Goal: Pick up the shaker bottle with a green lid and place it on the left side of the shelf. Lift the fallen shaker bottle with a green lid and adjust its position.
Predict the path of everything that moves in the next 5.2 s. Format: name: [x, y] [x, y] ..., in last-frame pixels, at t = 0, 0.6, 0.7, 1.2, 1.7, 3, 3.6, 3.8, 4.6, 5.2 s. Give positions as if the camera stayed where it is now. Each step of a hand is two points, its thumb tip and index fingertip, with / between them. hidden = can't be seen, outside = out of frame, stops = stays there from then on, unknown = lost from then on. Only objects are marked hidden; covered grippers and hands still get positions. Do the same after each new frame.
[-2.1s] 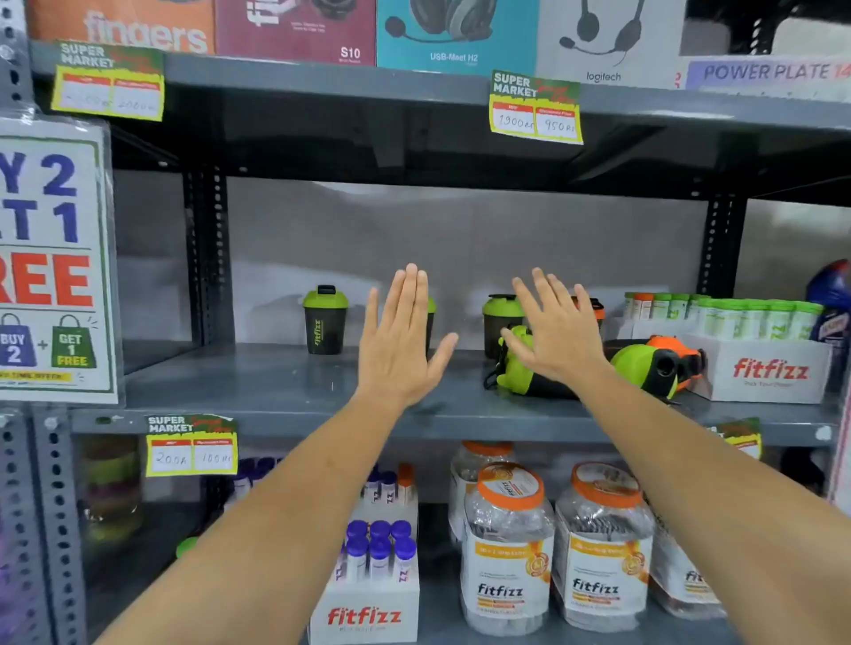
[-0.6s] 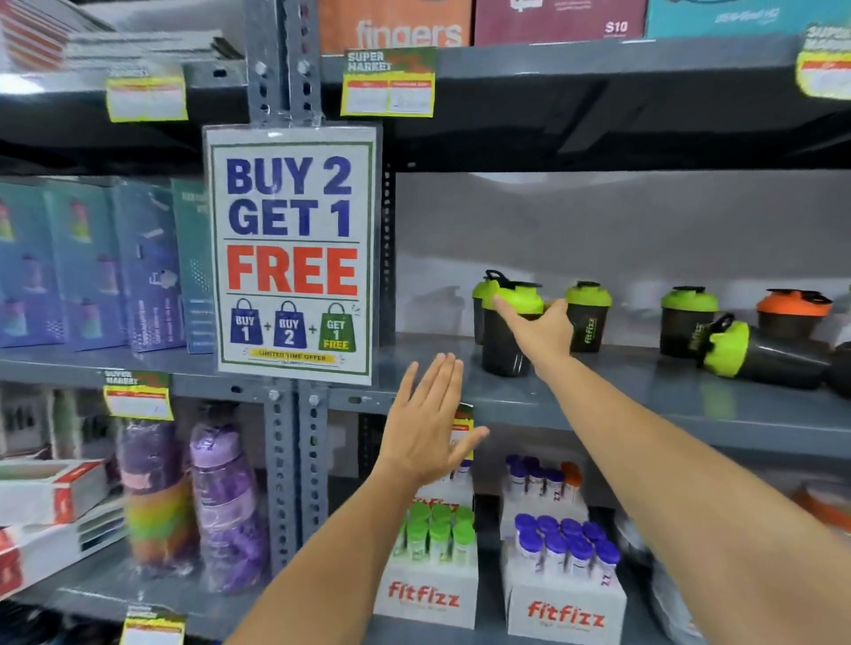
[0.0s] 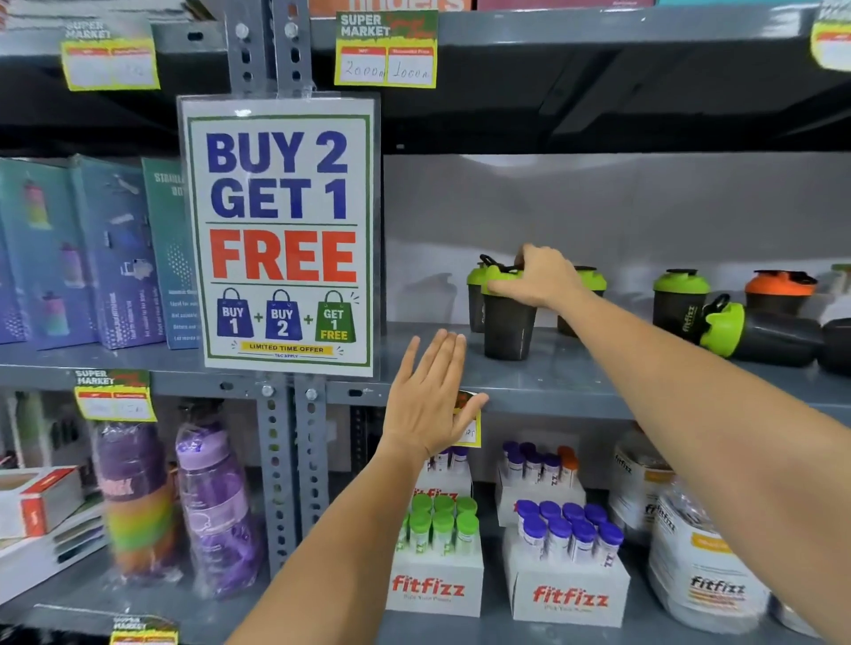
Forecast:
black shaker bottle with green lid: [758, 335] [758, 335] [758, 335] [758, 335] [762, 335] [621, 316] stops
black shaker bottle with green lid: [838, 346] [838, 346] [838, 346] [838, 346] [838, 346] [838, 346] [838, 346] [838, 346] [834, 360] [711, 315]
left hand: [481, 390]/[452, 343] [482, 391]/[453, 350] [482, 392]/[453, 350] [527, 391]/[496, 342] [663, 397]/[617, 350] [655, 396]/[609, 359] [656, 396]/[608, 361] [655, 397]/[607, 363] [804, 402]/[720, 352] [787, 403]/[712, 366]
right hand: [487, 282]/[520, 270] [488, 292]/[513, 267] [495, 293]/[511, 267] [589, 285]/[604, 257] [747, 350]/[774, 293] [611, 267]/[649, 246] [617, 285]/[621, 273] [617, 290]/[621, 273] outside [790, 320]/[727, 305]

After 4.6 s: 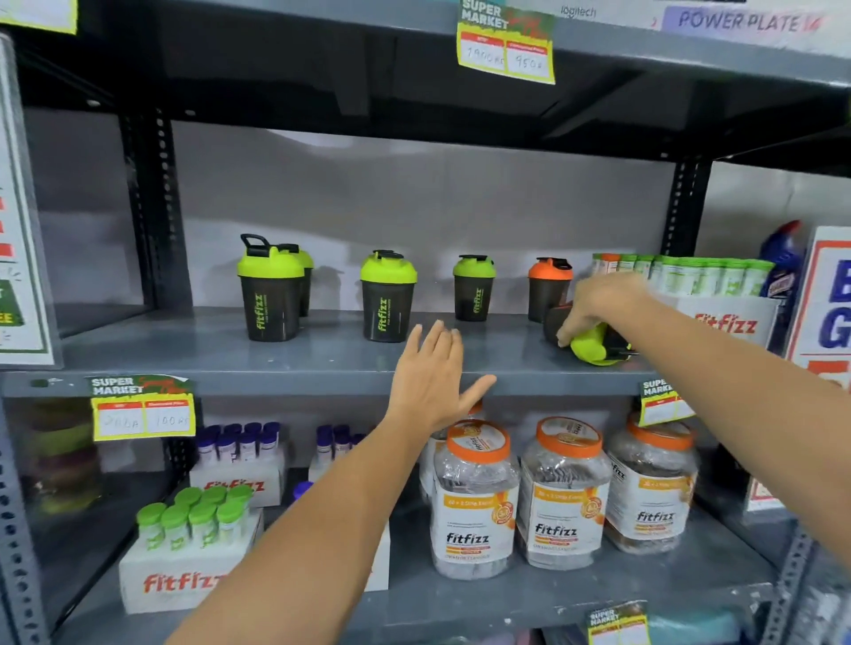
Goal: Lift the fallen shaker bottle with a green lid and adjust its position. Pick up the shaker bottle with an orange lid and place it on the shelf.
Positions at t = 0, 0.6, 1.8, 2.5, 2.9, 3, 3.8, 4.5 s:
black shaker bottle with green lid: [589, 335] [500, 297] stops
black shaker bottle with orange lid: [625, 308] [625, 308] [625, 308] [625, 308] [625, 308] [625, 308] [602, 308] [586, 305]
left hand: [490, 371]/[451, 329] [484, 373]/[446, 343] [483, 373]/[445, 344] [483, 373]/[446, 344] [483, 375]/[447, 350] [483, 374]/[447, 350] [586, 375]/[542, 338] [587, 376]/[538, 340]
right hand: [552, 343]/[590, 307] [522, 300]/[479, 287] [480, 256]/[510, 247] [479, 271]/[508, 253] [500, 280]/[499, 251] [504, 280]/[509, 238] [601, 322]/[604, 284] [599, 314]/[551, 294]

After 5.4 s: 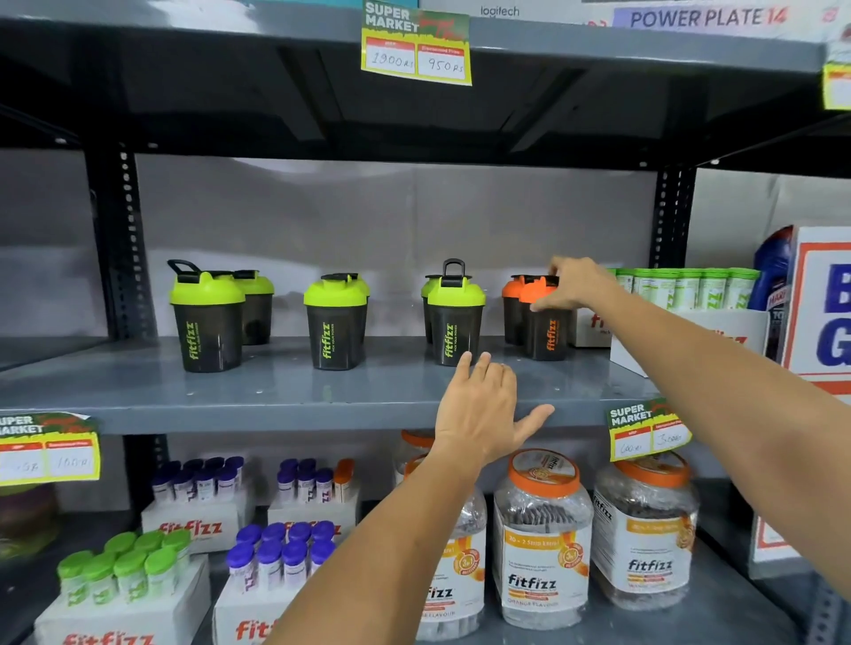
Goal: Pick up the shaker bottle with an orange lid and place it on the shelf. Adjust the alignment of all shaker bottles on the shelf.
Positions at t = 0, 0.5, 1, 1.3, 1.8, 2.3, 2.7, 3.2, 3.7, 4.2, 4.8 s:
left hand: [545, 404]/[497, 365] [549, 387]/[519, 358] [539, 357]/[532, 344] [544, 356]/[541, 348] [509, 344]/[514, 342] [458, 356]/[439, 343] [476, 354]/[445, 337] [340, 379]/[330, 381] [341, 357]/[322, 352] [341, 356]/[321, 352] [197, 366]/[161, 369]
right hand: [529, 309]/[553, 277] [550, 266]/[580, 276] [591, 293]/[570, 326] [590, 295]/[565, 323] [597, 285]/[578, 333] [494, 296]/[477, 329] [507, 294]/[487, 329] [417, 286]/[405, 324] [377, 311]/[377, 332] [374, 310]/[375, 336] [318, 300]/[309, 335]

